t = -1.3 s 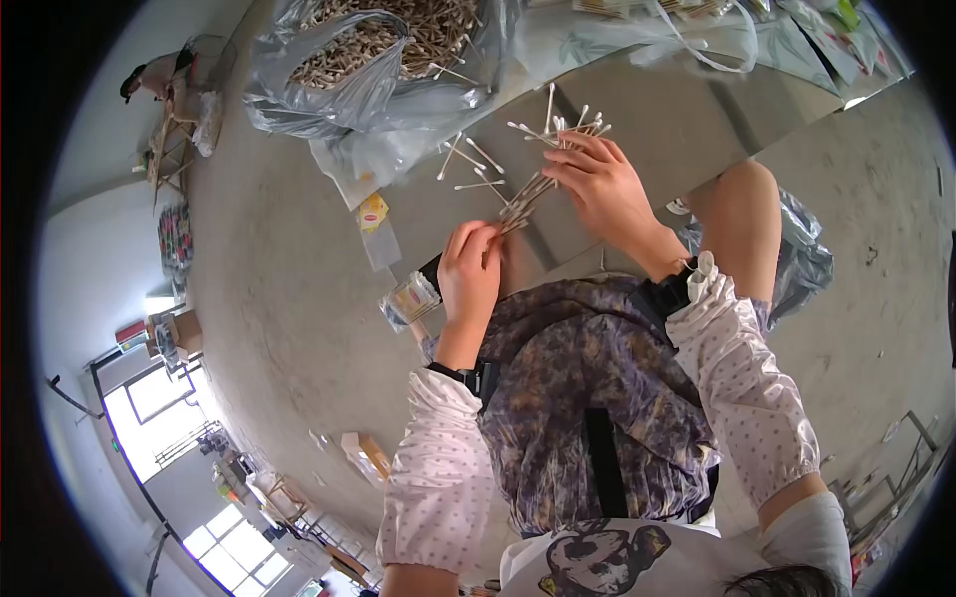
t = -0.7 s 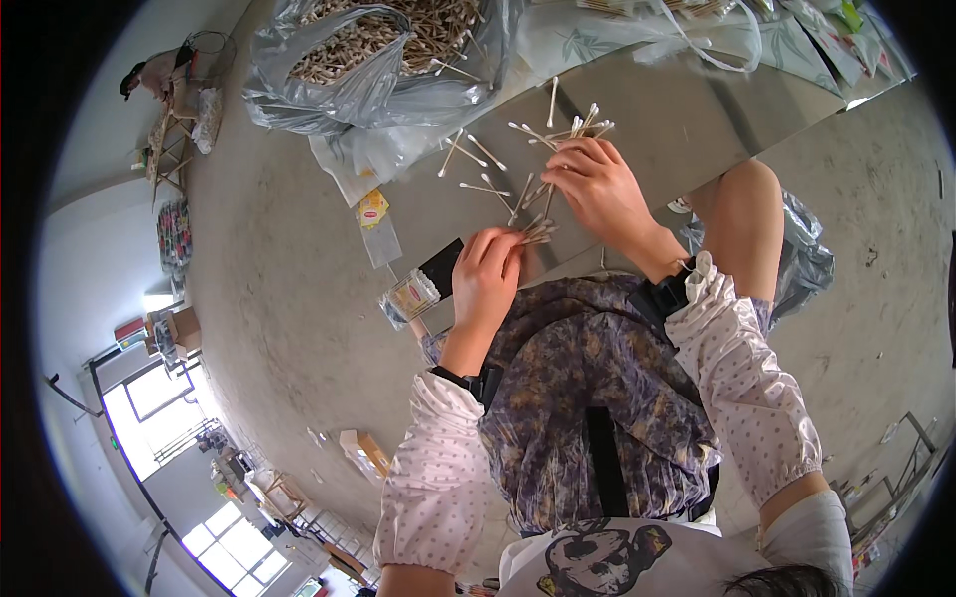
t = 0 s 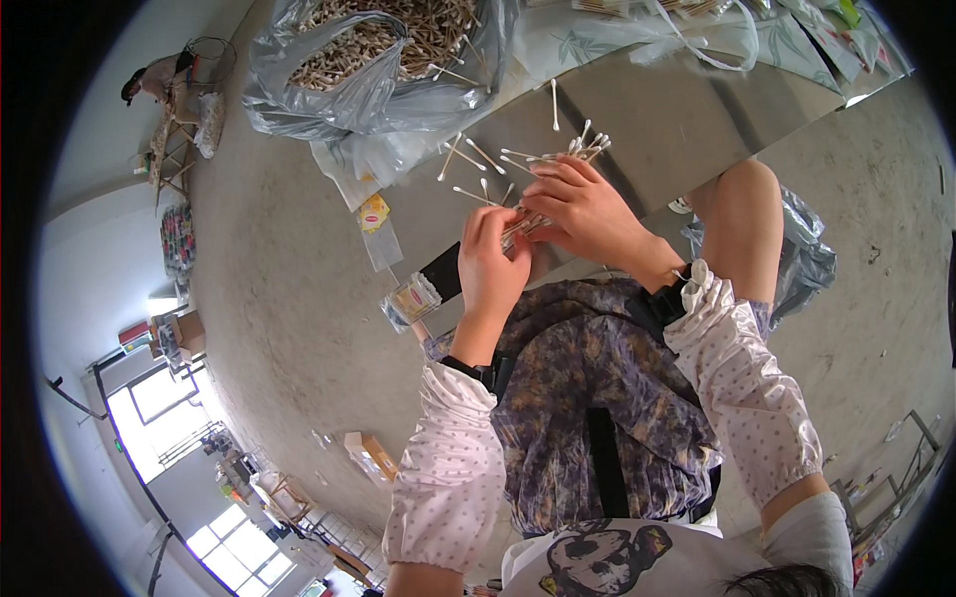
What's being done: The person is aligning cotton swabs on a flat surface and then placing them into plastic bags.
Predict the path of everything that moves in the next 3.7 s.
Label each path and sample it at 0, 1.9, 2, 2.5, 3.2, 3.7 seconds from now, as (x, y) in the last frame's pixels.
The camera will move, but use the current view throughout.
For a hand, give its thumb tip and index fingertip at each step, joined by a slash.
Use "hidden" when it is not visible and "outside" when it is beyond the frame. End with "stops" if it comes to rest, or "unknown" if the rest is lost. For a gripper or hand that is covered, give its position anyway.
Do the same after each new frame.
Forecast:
bunch of wooden cotton swabs: (521, 225) (518, 234) (518, 231) (510, 217) (513, 211) (499, 218)
left hand: (523, 232)/(517, 220) (505, 257)/(501, 241) (522, 250)/(506, 216) (550, 219)/(485, 184) (559, 217)/(494, 180) (463, 199)/(471, 177)
right hand: (537, 224)/(530, 205) (558, 185)/(540, 166) (549, 212)/(528, 188) (566, 183)/(541, 160) (569, 188)/(549, 170) (566, 188)/(548, 170)

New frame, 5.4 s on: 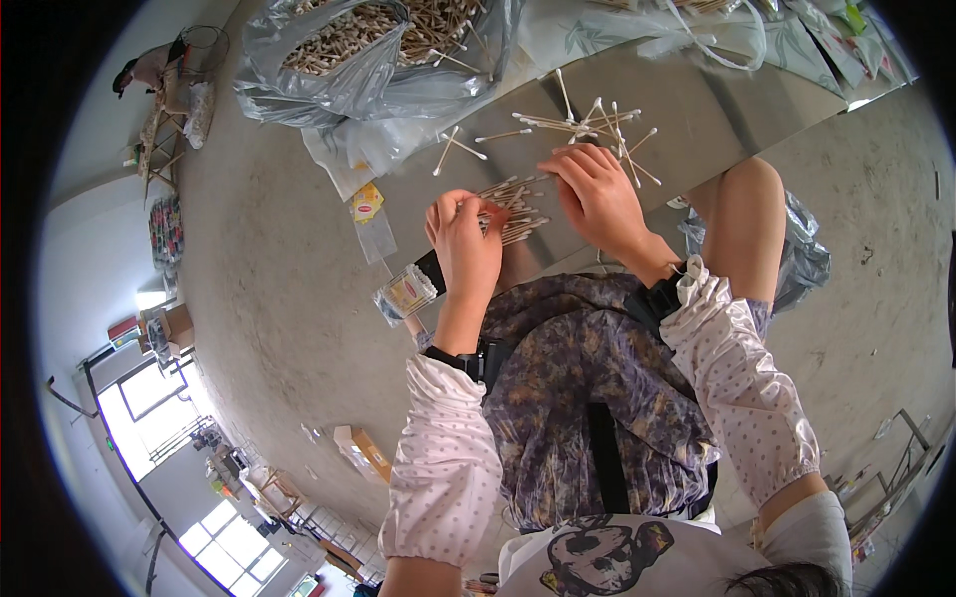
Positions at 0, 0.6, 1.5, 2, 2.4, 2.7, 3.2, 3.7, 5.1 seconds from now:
left hand: (503, 214)/(491, 213) (511, 264)/(499, 259) (563, 227)/(496, 173) (573, 221)/(506, 178) (574, 209)/(503, 172) (502, 219)/(440, 197) (434, 233)/(434, 206) (425, 229)/(424, 201) (430, 236)/(436, 201)
right hand: (562, 181)/(547, 165) (562, 181)/(547, 166) (566, 181)/(551, 165) (570, 179)/(553, 165) (583, 190)/(565, 176) (593, 178)/(582, 162) (544, 154)/(530, 145) (548, 142)/(529, 133) (562, 157)/(538, 140)

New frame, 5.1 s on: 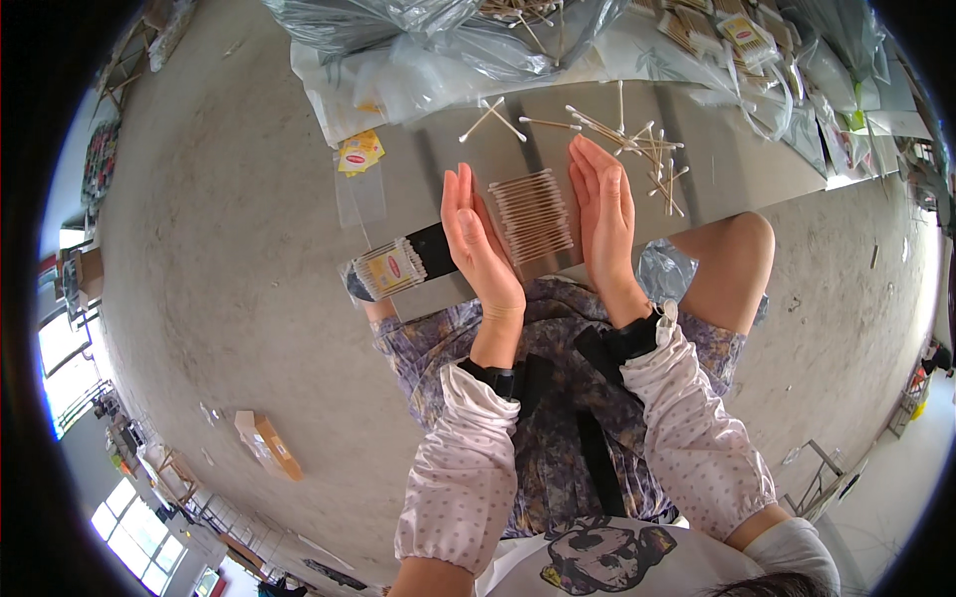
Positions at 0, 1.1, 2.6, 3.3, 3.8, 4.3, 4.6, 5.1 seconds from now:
bunch of wooden cotton swabs: (532, 216) (526, 190) (528, 201) (534, 204) (529, 197) (539, 186) (537, 190) (526, 192)
left hand: (452, 209)/(449, 172) (573, 215)/(516, 150) (534, 242)/(467, 187) (537, 209)/(481, 171) (536, 196)/(489, 161) (535, 189)/(495, 155) (536, 190)/(498, 156) (526, 194)/(490, 164)
right hand: (614, 165)/(581, 140) (585, 175)/(580, 164) (646, 185)/(641, 170) (645, 192)/(642, 173) unknown

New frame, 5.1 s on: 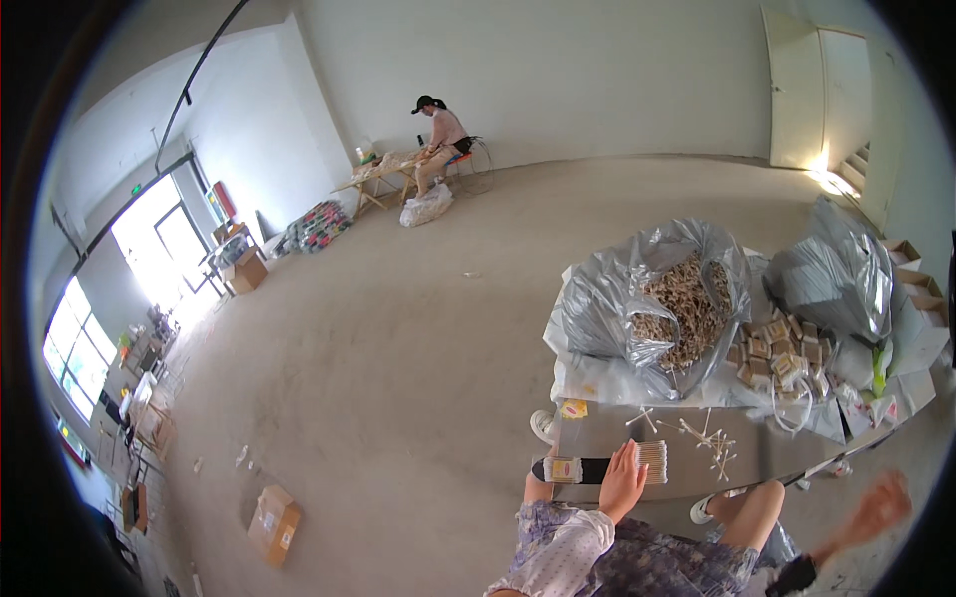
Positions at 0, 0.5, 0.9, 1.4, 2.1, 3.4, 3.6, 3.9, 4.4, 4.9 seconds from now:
left hand: (646, 465)/(634, 442) (657, 483)/(645, 446) (663, 497)/(651, 450) stops
right hand: (882, 465)/(883, 455) (686, 456)/(683, 448) (691, 465)/(683, 462) (679, 470)/(674, 477) (676, 473)/(673, 479) (679, 466)/(671, 470) (680, 463)/(671, 465) stops

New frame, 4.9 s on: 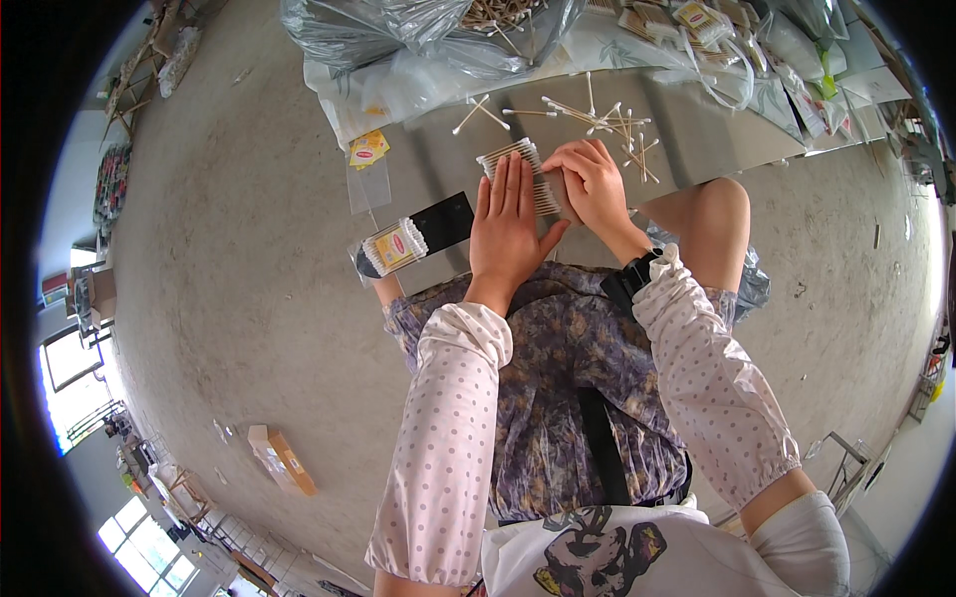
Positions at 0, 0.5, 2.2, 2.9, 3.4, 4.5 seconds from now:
right hand: (566, 166)/(550, 166) (563, 166)/(548, 168) (550, 162)/(554, 152) (775, 269)/(783, 261) (765, 289)/(771, 277) (569, 155)/(549, 145)

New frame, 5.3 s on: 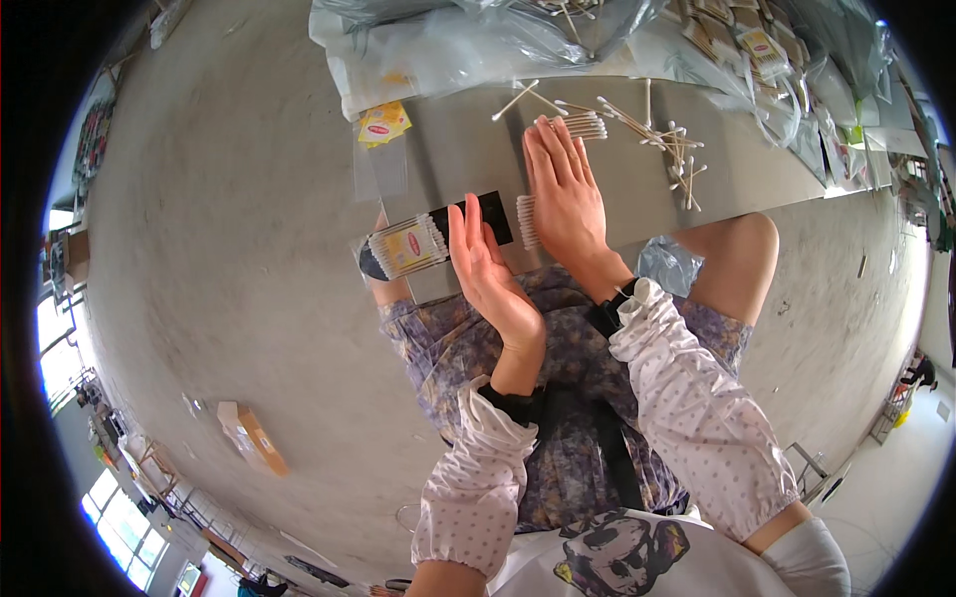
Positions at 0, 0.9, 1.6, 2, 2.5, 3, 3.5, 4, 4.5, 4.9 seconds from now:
bunch of wooden cotton swabs: (547, 219) (506, 214) (508, 209) (506, 211) (501, 211) (508, 212) (501, 209) stops
left hand: (467, 247)/(450, 204) (445, 204)/(449, 162) (427, 209)/(433, 165) (431, 220)/(426, 182) (451, 236)/(472, 230) (487, 232)/(466, 186) (481, 237)/(454, 189) (449, 204)/(440, 166) (438, 210)/(441, 167) (436, 195)/(452, 154)
right hand: (543, 178)/(535, 128) (493, 174)/(482, 127) (562, 162)/(544, 137) (526, 150)/(533, 117) (501, 168)/(490, 124) (499, 173)/(492, 124) (501, 170)/(489, 126) (491, 176)/(478, 131) stops

